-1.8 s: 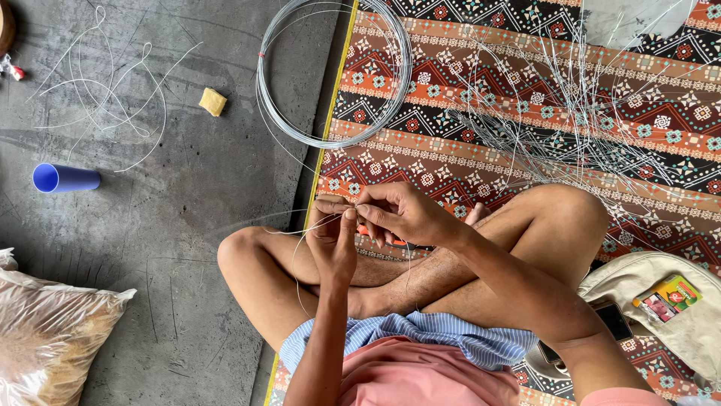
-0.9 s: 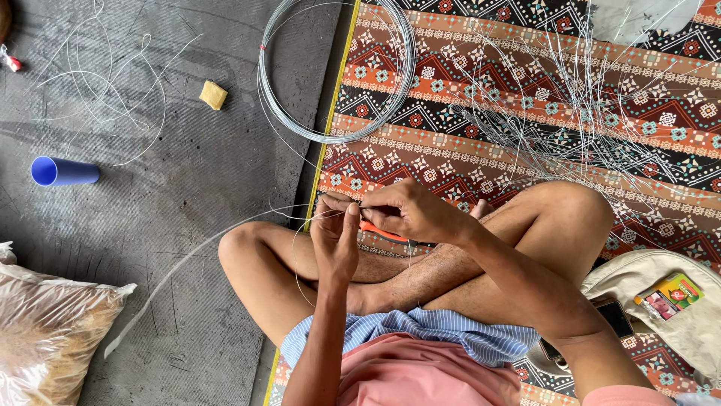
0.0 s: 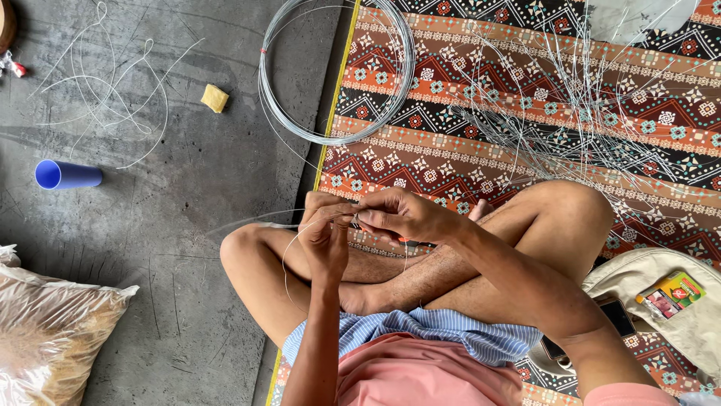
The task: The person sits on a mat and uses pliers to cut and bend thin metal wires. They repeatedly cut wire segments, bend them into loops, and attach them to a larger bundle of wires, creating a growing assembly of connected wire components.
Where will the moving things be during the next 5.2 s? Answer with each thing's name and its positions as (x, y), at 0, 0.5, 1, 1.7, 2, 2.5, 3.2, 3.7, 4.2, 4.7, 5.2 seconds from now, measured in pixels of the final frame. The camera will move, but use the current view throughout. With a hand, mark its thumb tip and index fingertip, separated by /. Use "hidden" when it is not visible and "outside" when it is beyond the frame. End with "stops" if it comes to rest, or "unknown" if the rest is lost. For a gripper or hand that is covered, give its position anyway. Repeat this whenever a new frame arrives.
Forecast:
thin looped wire piece: (335, 218) (336, 220) (334, 211) (335, 209) (334, 224) (335, 222) (332, 229) (336, 220) (326, 223) (325, 208) (323, 202)
left hand: (354, 210)/(355, 207) (354, 209)/(352, 210) (349, 211)/(347, 210) (350, 213)/(351, 211) (358, 224)/(348, 220) (359, 220)/(347, 218) (358, 225)/(352, 225) (355, 220)/(353, 219) (353, 218)/(348, 213) (357, 208)/(348, 207) (354, 204)/(340, 203)
right hand: (366, 218)/(353, 229) (366, 222)/(371, 241) (361, 217)/(363, 217) (364, 214)/(371, 230) (366, 226)/(376, 245) (368, 225)/(378, 240) (368, 228)/(380, 245) (363, 225)/(379, 246) (369, 222)/(371, 232) (376, 203)/(374, 212) (377, 191)/(386, 207)

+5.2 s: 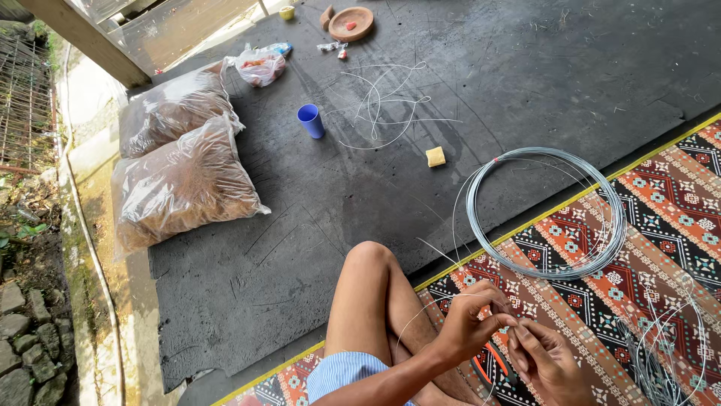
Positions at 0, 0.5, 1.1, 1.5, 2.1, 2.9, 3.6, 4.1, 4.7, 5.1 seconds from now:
thin looped wire piece: (479, 297) (479, 295) (469, 290) (480, 300) (481, 300) (476, 302) (479, 304) (479, 304) (460, 272) (455, 266)
orange-handled pliers: (487, 351) (487, 351) (487, 351) (487, 351) (487, 351) (487, 351) (487, 351) (487, 351) (461, 345) (475, 339)
left hand: (518, 322)/(506, 311) (509, 309)/(506, 307) (496, 318)/(498, 316) (500, 324)/(499, 322) (495, 317)/(494, 316) (487, 310)/(484, 311) (488, 313)/(485, 311) (490, 318)/(492, 314) (469, 275)/(469, 278) (471, 277)/(471, 282)
right hand: (520, 328)/(514, 346) (514, 323)/(507, 336) (520, 331)/(498, 341) (512, 334)/(490, 345) (516, 334)/(492, 347) (501, 332)/(512, 324) (504, 334)/(511, 328) (507, 330)/(515, 324) (464, 373)/(480, 339) (496, 365)/(493, 349)

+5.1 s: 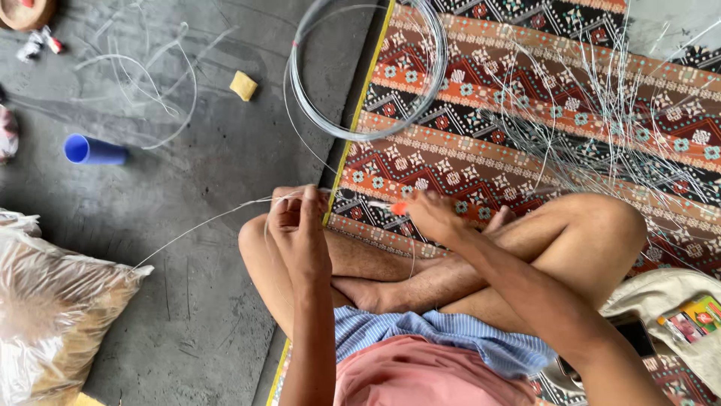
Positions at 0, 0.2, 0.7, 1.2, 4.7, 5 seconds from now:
thin looped wire piece: (291, 197) (294, 190) (282, 187) (286, 203) (275, 196) (331, 171)
orange-handled pliers: (399, 208) (422, 201) (394, 204) (390, 237) hidden (473, 228)
left hand: (312, 194)/(319, 197) (318, 193)/(323, 195) (313, 191)/(315, 196) (325, 223)/(333, 218) (308, 213)/(316, 212) (360, 191)/(360, 194)
right hand: (425, 214)/(416, 203) (429, 208)/(424, 202) (414, 229)/(395, 209) (411, 257)/(388, 239) unknown

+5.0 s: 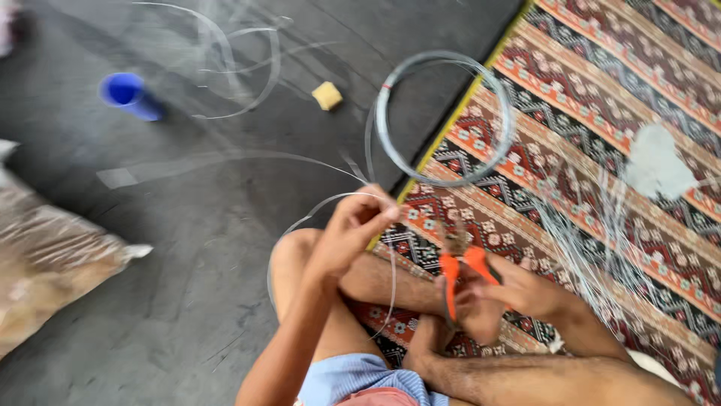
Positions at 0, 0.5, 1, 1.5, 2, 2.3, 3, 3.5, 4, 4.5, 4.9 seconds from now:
thin looped wire piece: (366, 194) (410, 178) (395, 189) (392, 198) (393, 217) (393, 220) (391, 217) (392, 213) stops
orange-handled pliers: (462, 259) (466, 262) (454, 255) (449, 265) (448, 252) (450, 251) (449, 254) (447, 251) (447, 261) (449, 255) (449, 267)
left hand: (396, 216)/(394, 219) (433, 199)/(428, 200) (425, 197)/(421, 197) (421, 197)/(422, 193) (424, 219)/(434, 205) (421, 222)/(433, 208) (419, 222)/(426, 209) (417, 217)/(426, 208) (417, 218)/(425, 209) (415, 216)/(422, 212) (415, 221)/(421, 216)
right hand: (482, 291)/(465, 264) (481, 284)/(460, 260) (461, 277)/(447, 252) (459, 290)/(442, 267) (455, 275)/(436, 260) (461, 271)/(442, 269) (460, 273)/(442, 269) (459, 271)/(437, 264) (460, 283)/(441, 278) (462, 273)/(437, 269) (468, 282)/(444, 284)

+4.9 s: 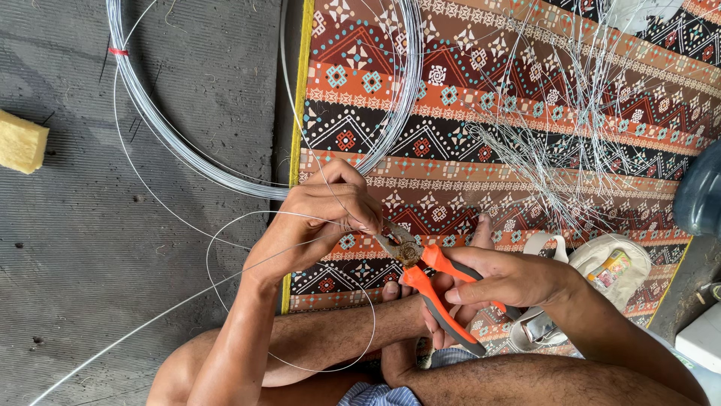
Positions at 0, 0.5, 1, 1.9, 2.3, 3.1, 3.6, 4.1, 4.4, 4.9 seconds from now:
thin looped wire piece: (321, 219) (321, 221) (323, 216) (320, 211) (321, 209) (333, 193) (335, 195) (335, 228) (334, 239) (333, 243)
orange-handled pliers: (420, 263) (419, 263) (417, 268) (425, 249) (421, 250) (427, 223) (421, 224) (428, 226) stops
left hand: (362, 227)/(371, 227) (367, 226)/(371, 227) (370, 235)/(369, 231) (366, 211)/(376, 207) (380, 211)/(377, 208) (389, 193)/(388, 181) (385, 188)/(383, 194) (399, 210)/(394, 199) (396, 215)/(395, 200) (389, 224)/(392, 209)
right hand: (451, 292)/(416, 284) (449, 292)/(411, 283) (445, 299)/(399, 284) (451, 284)/(416, 269) (449, 282)/(414, 265) (439, 255)/(421, 218) (443, 259)/(430, 203) (441, 271)/(421, 220) (446, 274)/(427, 222) (454, 274)/(427, 229)

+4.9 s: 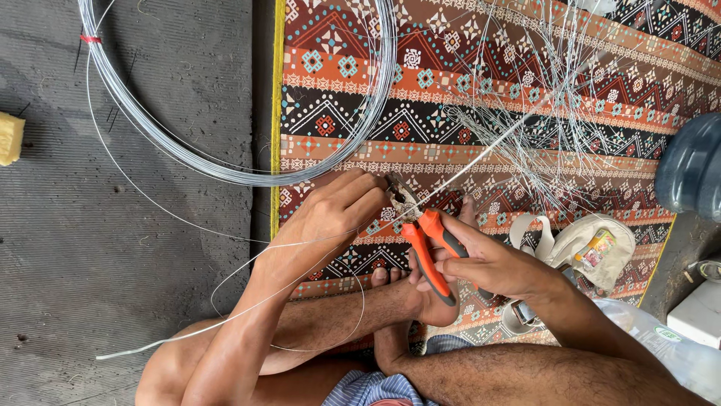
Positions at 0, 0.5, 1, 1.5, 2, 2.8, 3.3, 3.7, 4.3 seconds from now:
right hand: (441, 269)/(413, 225) (443, 273)/(413, 226) (446, 271)/(418, 225) (460, 270)/(424, 223) (456, 266)/(424, 225) (459, 266)/(429, 220) (459, 266)/(428, 221) (455, 265)/(424, 225) (453, 263)/(421, 224)

